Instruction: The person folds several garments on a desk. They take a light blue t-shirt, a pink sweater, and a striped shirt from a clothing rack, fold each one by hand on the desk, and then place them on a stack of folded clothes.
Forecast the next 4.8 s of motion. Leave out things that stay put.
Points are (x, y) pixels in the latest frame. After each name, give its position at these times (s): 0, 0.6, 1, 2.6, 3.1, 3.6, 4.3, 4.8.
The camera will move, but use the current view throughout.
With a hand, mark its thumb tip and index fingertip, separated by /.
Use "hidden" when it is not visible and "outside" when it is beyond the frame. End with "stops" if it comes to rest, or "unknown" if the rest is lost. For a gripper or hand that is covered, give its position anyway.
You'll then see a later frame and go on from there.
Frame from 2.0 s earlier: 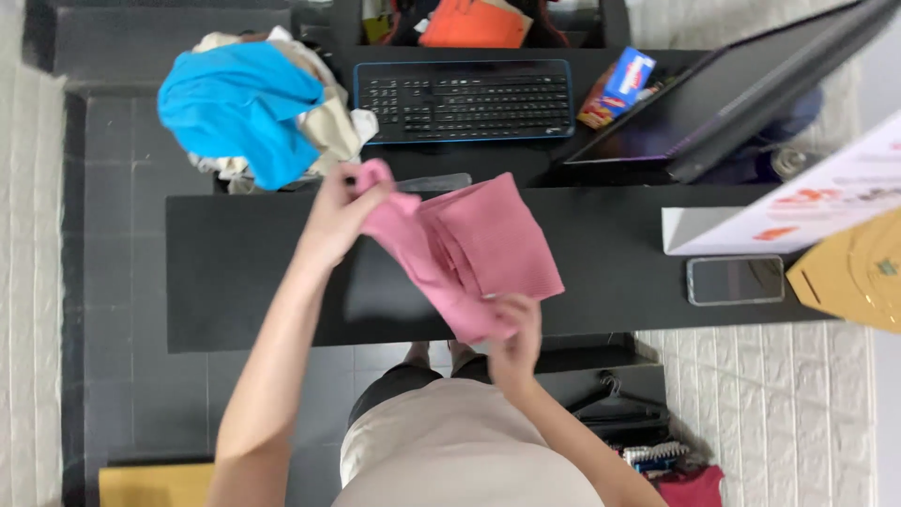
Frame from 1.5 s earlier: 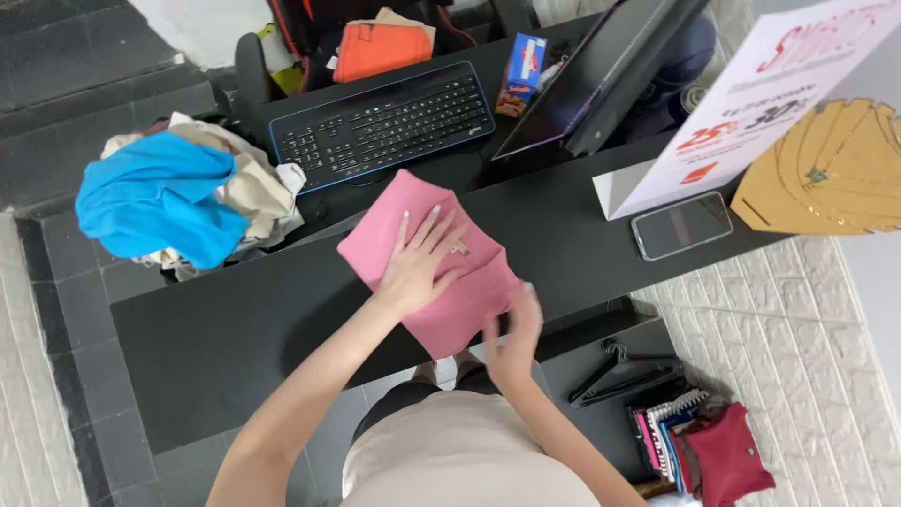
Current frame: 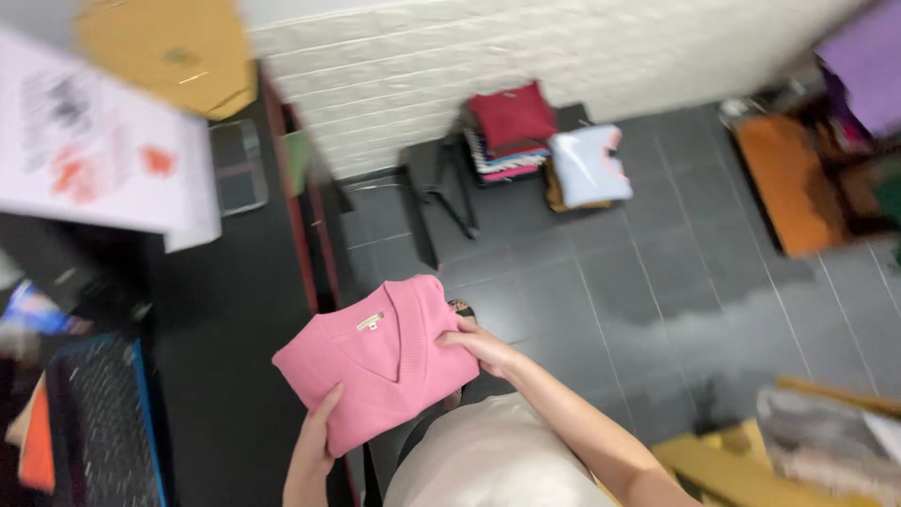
pink V-neck sweater: (380, 363) (622, 258) (656, 195) (585, 158) stops
left hand: (342, 385)/(340, 376) (597, 259)/(573, 254) (627, 190)/(603, 181) (571, 181)/(576, 179) unknown
right hand: (437, 341)/(427, 318) (669, 271)/(652, 265) (685, 214)/(678, 221) (573, 252)/(576, 250) (582, 351)/(581, 351) (505, 459)/(508, 462) outside outside

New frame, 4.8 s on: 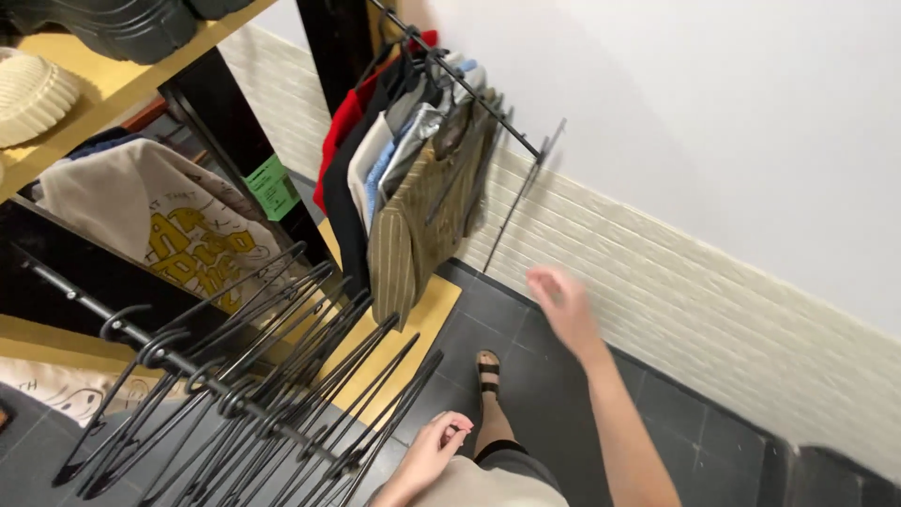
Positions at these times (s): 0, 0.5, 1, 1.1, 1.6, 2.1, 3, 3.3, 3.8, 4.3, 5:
olive striped shirt: (429, 211) (429, 211) (435, 204) (434, 203) (449, 264) (464, 317) outside outside outside outside outside
black plastic hanger: (453, 130) (453, 130) (452, 125) (454, 121) (463, 186) (489, 292) outside outside outside outside outside
left hand: (463, 431)/(472, 430) (473, 268)/(471, 260) (422, 190)/(408, 186) (428, 189)/(414, 195) (476, 241)/(462, 251) (531, 358)/(527, 370) outside outside outside outside outside
right hand: (532, 284)/(526, 277) (468, 71)/(456, 70) (449, 79)/(452, 81) (447, 78)/(450, 80) (437, 161)/(434, 161) (506, 283)/(502, 279) outside outside outside unknown

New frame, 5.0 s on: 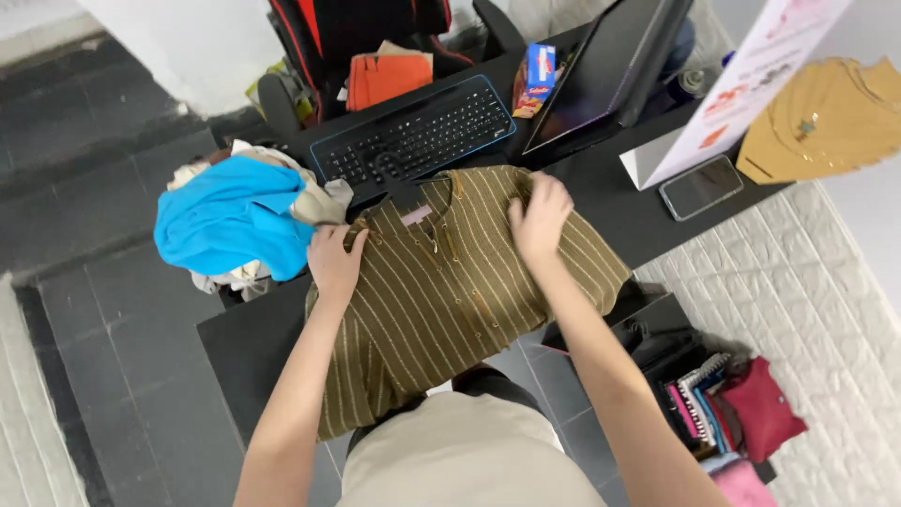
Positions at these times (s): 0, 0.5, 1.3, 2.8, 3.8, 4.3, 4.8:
left hand: (365, 232)/(351, 230) (423, 233)/(421, 225) (420, 228)/(420, 227) (428, 229)/(418, 236) (438, 210)/(433, 223) (391, 237)/(373, 224) (355, 271)/(348, 254)
right hand: (515, 205)/(528, 182) (432, 249)/(432, 236) (430, 245)/(439, 236) (449, 249)/(444, 248) (471, 281)/(458, 283) (421, 222)/(422, 214) (387, 179)/(387, 173)

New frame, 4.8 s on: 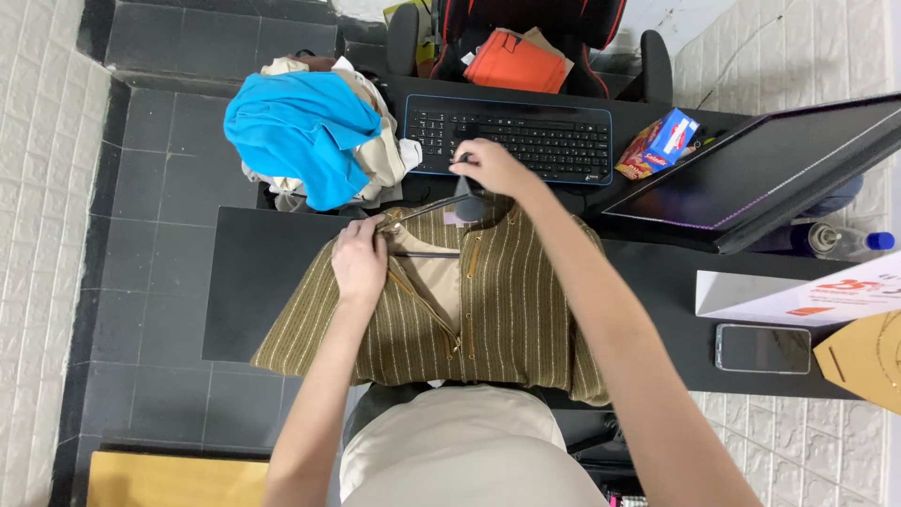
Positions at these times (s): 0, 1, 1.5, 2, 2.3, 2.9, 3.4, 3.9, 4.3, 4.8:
black plastic hanger: (469, 207) (531, 256) (566, 284) (549, 283) (549, 283) (549, 283) (543, 288) (228, 503) outside outside
left hand: (378, 239)/(380, 220) (380, 204)/(375, 199) (449, 364)/(454, 335) (439, 335)/(438, 333) (449, 298)/(447, 291) (426, 316)/(434, 294) (364, 435)/(363, 416) outside outside outside
right hand: (455, 171)/(459, 164) (665, 117)/(656, 124) (628, 259)/(623, 267) (473, 342)/(476, 339) (427, 377)/(430, 360) (484, 346)/(491, 336) (529, 318)/(525, 301) (276, 498)/(262, 500) outside outside

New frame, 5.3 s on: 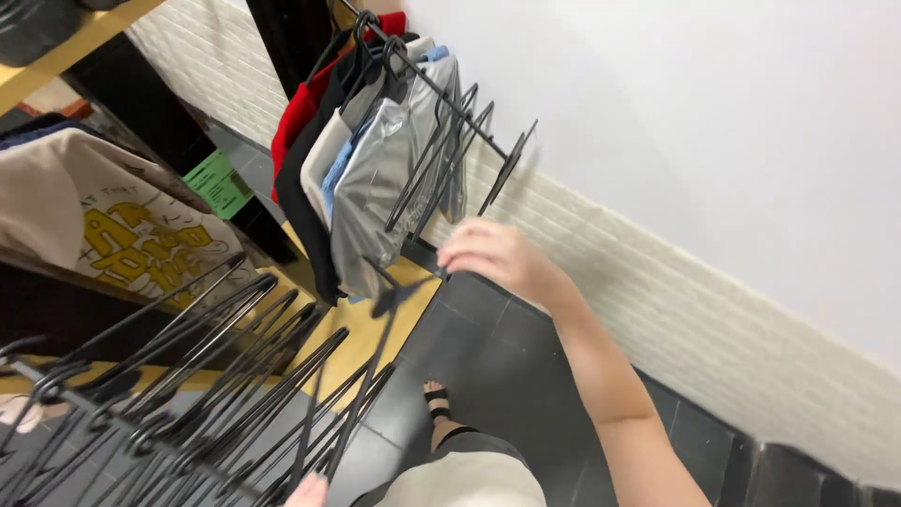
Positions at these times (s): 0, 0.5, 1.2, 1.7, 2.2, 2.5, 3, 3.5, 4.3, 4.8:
black plastic hanger: (387, 304) (454, 163) (449, 143) hidden hidden hidden hidden hidden hidden hidden
left hand: (333, 506)/(326, 473) (423, 254)/(421, 237) (412, 247)/(406, 233) (403, 405)/(410, 409) outside outside outside outside outside unknown
right hand: (453, 263)/(444, 264) (475, 137)/(468, 142) (459, 105)/(454, 109) (399, 294)/(391, 298) outside outside outside outside unknown

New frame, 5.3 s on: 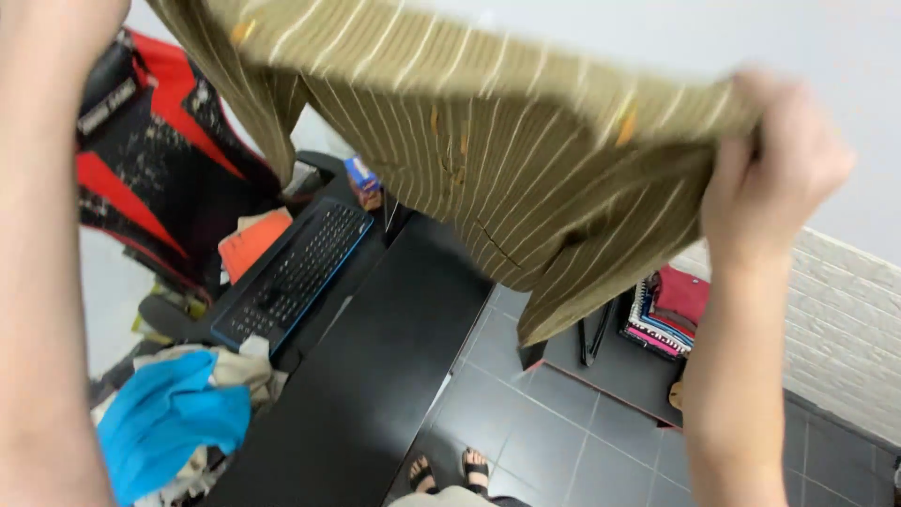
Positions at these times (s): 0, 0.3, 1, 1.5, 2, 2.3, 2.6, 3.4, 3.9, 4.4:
olive striped shirt: (465, 162) (329, 301) (342, 367) (355, 355) (365, 359) (365, 359) (365, 359) (382, 382) (381, 379) (393, 383)
left hand: (129, 36)/(187, 14) (97, 233)/(157, 208) (220, 460)/(185, 464) outside (328, 403)/(284, 416) (323, 405)/(278, 416) (385, 489)/outside (443, 498)/(432, 500) (475, 506)/outside (488, 496)/(462, 501)
right hand: (740, 127)/(721, 101) (482, 356)/(501, 367) (417, 274)/(431, 252) (423, 247)/(435, 231) (410, 289)/(395, 262) (416, 279)/(402, 256) (492, 285)/(494, 271) (517, 315)/(519, 303) (532, 294)/(527, 288) (548, 315)/(535, 293)

